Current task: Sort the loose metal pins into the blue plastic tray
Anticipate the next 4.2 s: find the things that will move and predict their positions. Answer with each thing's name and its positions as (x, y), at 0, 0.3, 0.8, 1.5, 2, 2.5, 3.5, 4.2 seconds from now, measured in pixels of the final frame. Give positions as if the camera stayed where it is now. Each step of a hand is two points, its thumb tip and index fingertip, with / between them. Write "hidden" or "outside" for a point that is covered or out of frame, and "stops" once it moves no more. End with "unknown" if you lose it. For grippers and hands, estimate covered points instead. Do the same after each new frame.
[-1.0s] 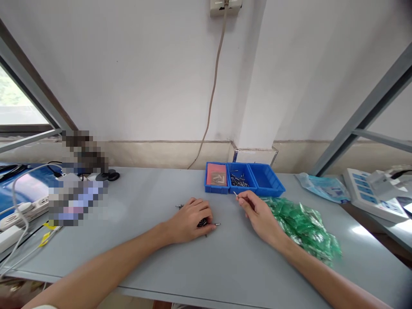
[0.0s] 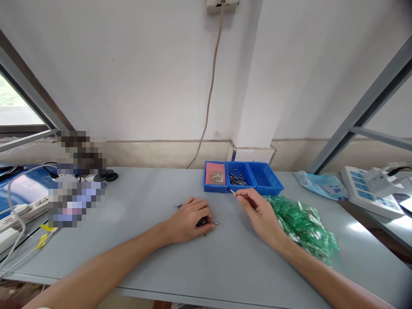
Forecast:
silver metal pin: (234, 193) (237, 192) (239, 192) (237, 191) (242, 187) (239, 187) (238, 189) (237, 191)

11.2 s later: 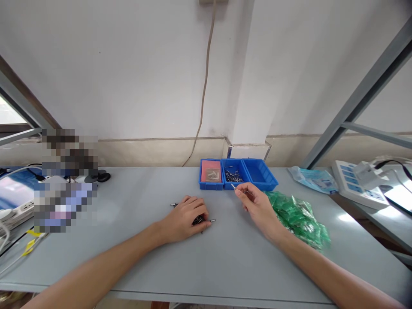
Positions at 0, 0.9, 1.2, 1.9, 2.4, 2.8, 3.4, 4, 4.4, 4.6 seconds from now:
silver metal pin: (234, 186) (237, 185) (236, 186) (245, 181) hidden hidden hidden hidden hidden hidden
left hand: (210, 222)/(205, 221) (210, 223)/(206, 221) (211, 223)/(206, 222) (211, 223)/(205, 221) (212, 224)/(206, 221) (213, 233)/(208, 221) (211, 223)/(208, 219) stops
right hand: (237, 189)/(237, 193) (240, 186)/(237, 193) (238, 188)/(239, 194) (247, 179)/(245, 183) (223, 209)/(225, 212) (221, 214)/(225, 217) (219, 230)/(221, 221) (225, 214)/(223, 219) (223, 215)/(224, 221) (226, 211)/(226, 218)

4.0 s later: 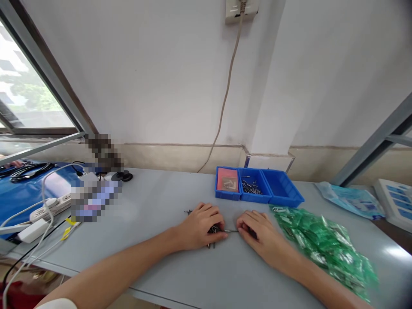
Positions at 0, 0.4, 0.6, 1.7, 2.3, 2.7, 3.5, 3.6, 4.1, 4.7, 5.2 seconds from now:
silver metal pin: (231, 231) (230, 230) (233, 227) (232, 237) (233, 231) (242, 211) (249, 201) stops
left hand: (228, 238)/(221, 230) (227, 238)/(221, 230) (227, 238)/(221, 230) (228, 238)/(222, 230) (227, 236)/(221, 229) (226, 238)/(221, 229) (233, 254)/(227, 220) (232, 251)/(226, 218) (231, 245)/(222, 207) (227, 234)/(223, 209) (225, 230)/(226, 216)
right hand: (241, 227)/(240, 233) (240, 228)/(241, 235) (242, 224)/(243, 232) (239, 227)/(238, 230) (242, 227)/(242, 235) (248, 212)/(243, 214) (251, 205)/(253, 210) (251, 205)/(251, 211) stops

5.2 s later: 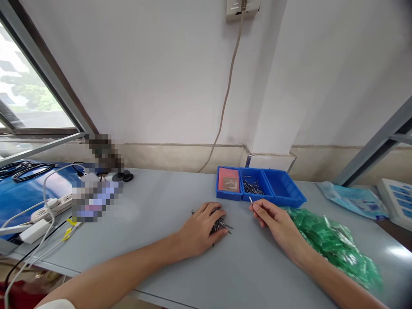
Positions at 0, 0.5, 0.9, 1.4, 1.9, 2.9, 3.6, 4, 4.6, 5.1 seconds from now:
left hand: (226, 231)/(227, 216) (226, 231)/(227, 217) (225, 229)/(229, 221) (225, 229)/(228, 226) stops

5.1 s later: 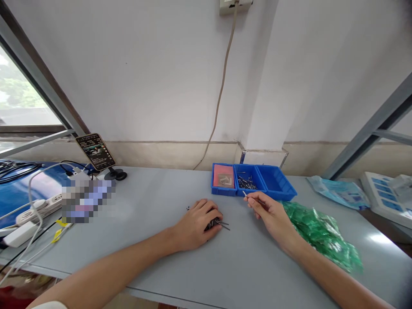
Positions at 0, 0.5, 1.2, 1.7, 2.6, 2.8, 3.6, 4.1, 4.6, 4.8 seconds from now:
silver metal pin: (245, 194) (247, 193) (244, 196) (249, 193) (250, 193) (251, 192) (254, 189) (258, 189) (251, 191) (248, 193)
right hand: (248, 197)/(245, 200) (250, 196)/(247, 200) (247, 199)/(246, 203) (251, 196)/(248, 199) (256, 196)/(250, 198) (256, 195)/(250, 197) (257, 193)/(252, 197) (261, 193)/(258, 196) (255, 196)/(255, 197) (253, 197)/(253, 197)

